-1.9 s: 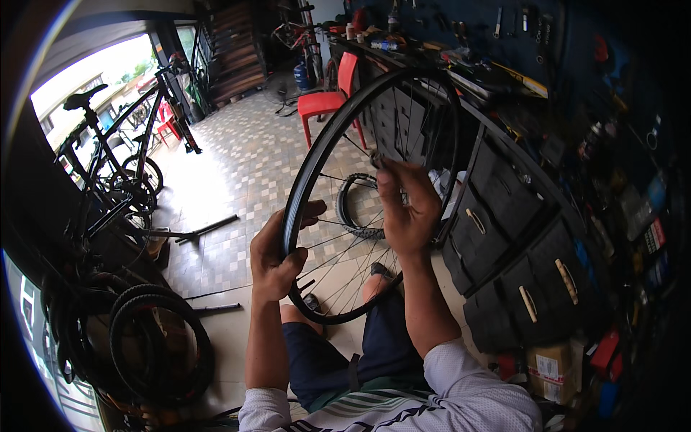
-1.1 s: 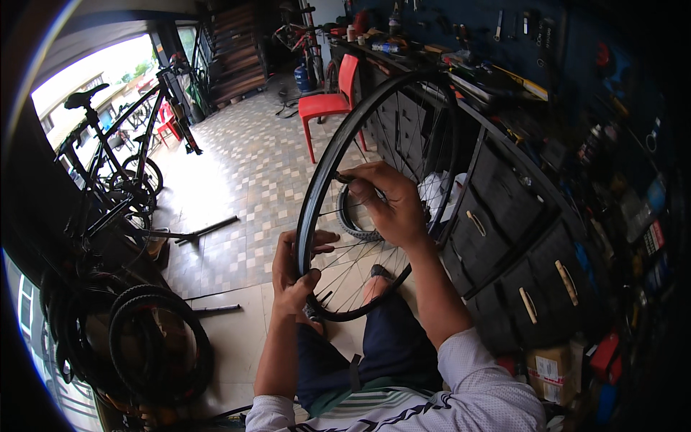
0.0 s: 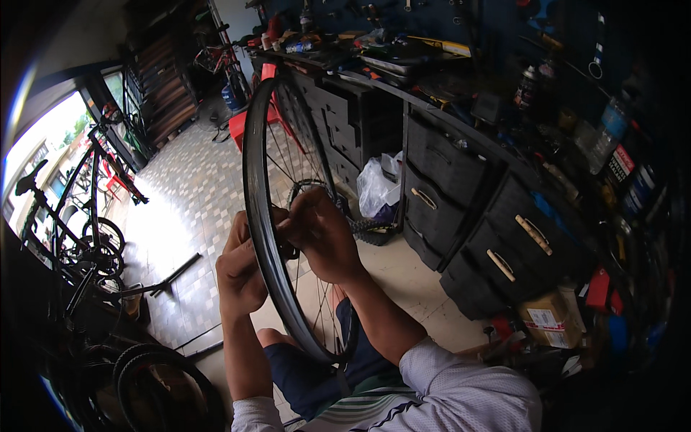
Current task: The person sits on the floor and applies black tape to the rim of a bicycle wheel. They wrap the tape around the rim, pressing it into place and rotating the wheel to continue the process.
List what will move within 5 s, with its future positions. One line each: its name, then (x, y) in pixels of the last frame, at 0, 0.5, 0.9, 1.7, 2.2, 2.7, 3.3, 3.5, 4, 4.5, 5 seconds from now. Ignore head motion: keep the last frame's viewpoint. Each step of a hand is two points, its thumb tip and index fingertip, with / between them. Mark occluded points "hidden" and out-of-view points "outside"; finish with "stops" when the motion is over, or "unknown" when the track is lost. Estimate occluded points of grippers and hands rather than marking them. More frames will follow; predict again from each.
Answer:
black spoked bicycle wheel: (300, 214) (285, 218) (289, 218) (298, 223) (310, 218) (318, 222) (321, 219) (310, 223) (319, 223) (323, 218) (316, 215)
left hand: (285, 261)/(284, 230) (290, 260)/(286, 235) (305, 255)/(297, 233) (316, 255)/(313, 237) (314, 250)/(304, 229) (323, 276)/(329, 258) (326, 273)/(323, 253) (323, 266)/(313, 258) (321, 272)/(329, 247) (338, 263)/(340, 242) (329, 261)/(321, 245)
right hand: (281, 229)/(289, 211) (298, 265)/(286, 215) (310, 250)/(298, 217) (321, 213)/(307, 208) (331, 225)/(319, 226) (333, 220)/(316, 228) (327, 250)/(317, 239) (319, 253)/(318, 243) (337, 231)/(320, 222) (340, 224)/(327, 212) (347, 226)/(333, 218)

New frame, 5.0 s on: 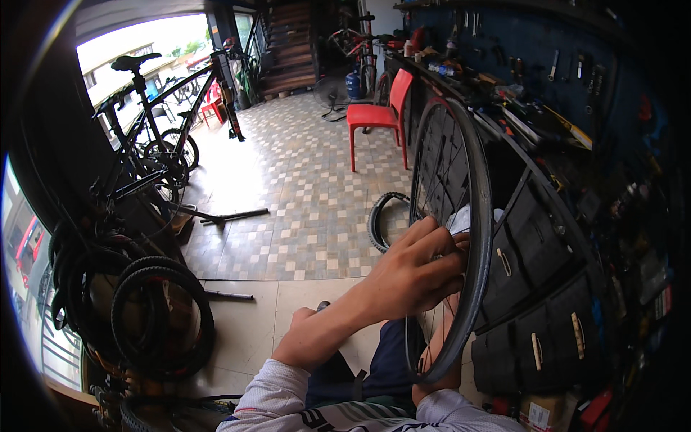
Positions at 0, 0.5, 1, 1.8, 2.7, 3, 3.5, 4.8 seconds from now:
black spoked bicycle wheel: (448, 238) (447, 244) (451, 247) (449, 246) (448, 246) (456, 241) (474, 245) (483, 243)
left hand: (451, 283)/(459, 267) (448, 267)/(450, 254) (449, 297)/(468, 282) (452, 300)/(467, 273) (448, 293)/(459, 284) (467, 296)/(477, 286) (500, 347)/(508, 330) (497, 348)/(509, 336)
right hand: (460, 258)/(449, 246) (471, 246)/(452, 242) (491, 263)/(464, 244) (448, 275)/(438, 270) (466, 256)/(460, 241) (478, 278)/(472, 257) (515, 329)/(508, 296) (517, 323)/(500, 311)

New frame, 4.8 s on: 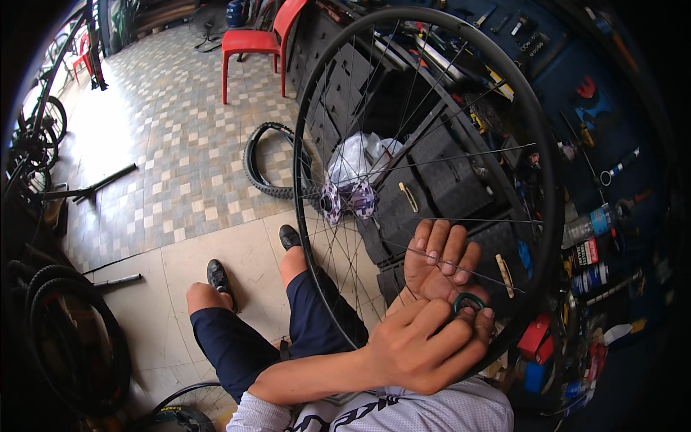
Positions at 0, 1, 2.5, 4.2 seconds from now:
black spoked bicycle wheel: (426, 197) (416, 192) (432, 198) (406, 201)
left hand: (464, 327)/(483, 318) (476, 318)/(475, 321) (478, 361)/(485, 353) (432, 260)/(454, 234)
right hand: (481, 296)/(455, 281) (506, 293)/(468, 275) (491, 331)/(467, 335) (419, 211)/(401, 181)

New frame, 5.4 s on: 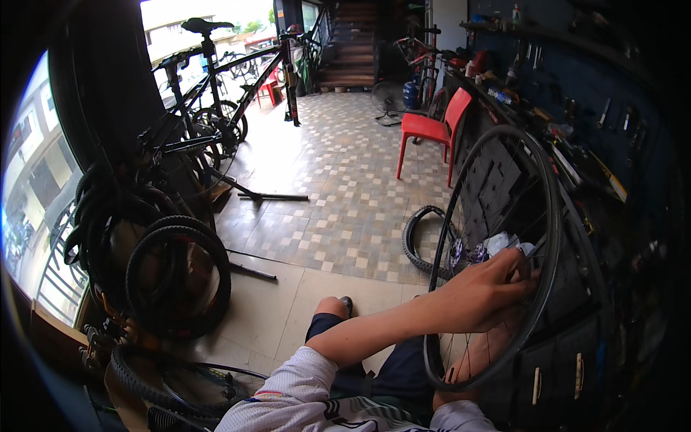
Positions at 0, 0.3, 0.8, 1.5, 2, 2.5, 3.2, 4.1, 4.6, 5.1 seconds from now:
black spoked bicycle wheel: (494, 255) (488, 253) (489, 253) (487, 253) (488, 252) (490, 252) (495, 242) (465, 230) stops
left hand: (514, 307)/(526, 290) (509, 292)/(516, 280) (503, 285)/(513, 274) (501, 289)/(513, 272) (506, 289)/(515, 271) (509, 292)/(519, 274) (485, 299)/(485, 229) (404, 252)/(422, 206) (402, 247)/(418, 201) (400, 239)/(415, 196)
right hand: (518, 262)/(512, 248) (519, 259)/(511, 245) (518, 260)/(509, 247) (517, 260)/(505, 249) (518, 260)/(504, 249) (518, 257)/(503, 248) (504, 254)/(488, 239) (428, 224)/(444, 208) (415, 230)/(437, 205) (419, 213)/(429, 209)

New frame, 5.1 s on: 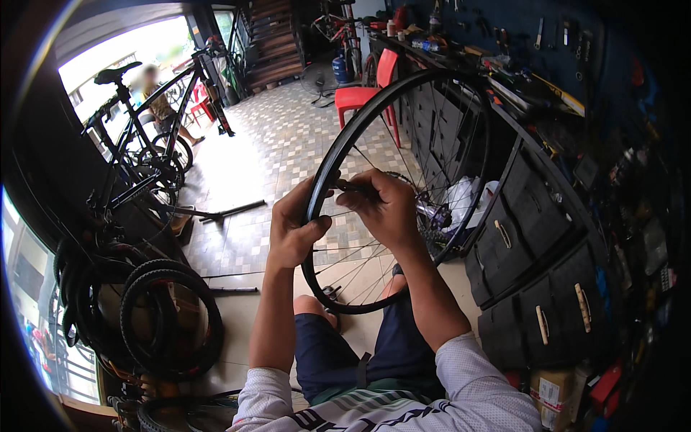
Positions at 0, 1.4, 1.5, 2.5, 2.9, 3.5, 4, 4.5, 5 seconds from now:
black spoked bicycle wheel: (396, 191) (403, 193) (404, 193) (402, 195) (391, 205) (396, 204) (347, 185) (360, 170) (377, 193)
small spoke wrench: (350, 187) (348, 192) (345, 192) (334, 198) (378, 198) (429, 200) (457, 200) (434, 100) (414, 127)
left hand: (326, 225)/(333, 175) (323, 234)/(327, 181) (323, 235)/(327, 182) (320, 237)/(323, 187) (332, 156)/(341, 97) (352, 100)/(352, 88) (284, 109)/(265, 117) (284, 238)/(285, 251) (341, 293)/(330, 280)
right hand: (340, 193)/(352, 185) (347, 196)/(360, 178) (347, 192)/(359, 179) (334, 199)/(340, 199) (353, 219)/(351, 209) (549, 212)/(543, 201) (467, 206)/(456, 209) (428, 101)/(420, 105) (410, 130)/(403, 141)

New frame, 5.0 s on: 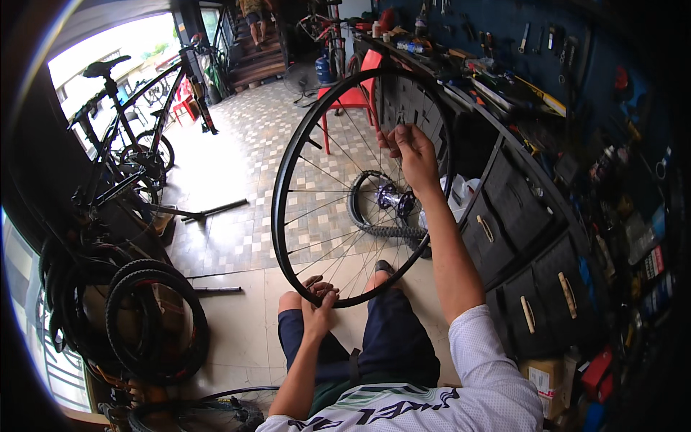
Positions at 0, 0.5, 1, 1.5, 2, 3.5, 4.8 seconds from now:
black spoked bicycle wheel: (363, 188) (353, 193) (379, 189) (384, 189) (385, 187) (389, 186) (393, 185)
small spoke wrench: (401, 123) (374, 146) (361, 164) (336, 192) (337, 189) (348, 188) (354, 189)
left hand: (329, 287)/(317, 274) (286, 208)/(301, 155) (316, 237)/(326, 173) (312, 247)/(320, 184) (319, 236)/(321, 185) (326, 221)/(328, 179) (340, 222)/(345, 176)
right hand: (397, 126)/(390, 136) (377, 155)/(372, 149) (353, 181)/(366, 161) (335, 205)/(332, 184) (342, 188)/(335, 188) (351, 197)/(349, 173) (356, 176)/(358, 164)

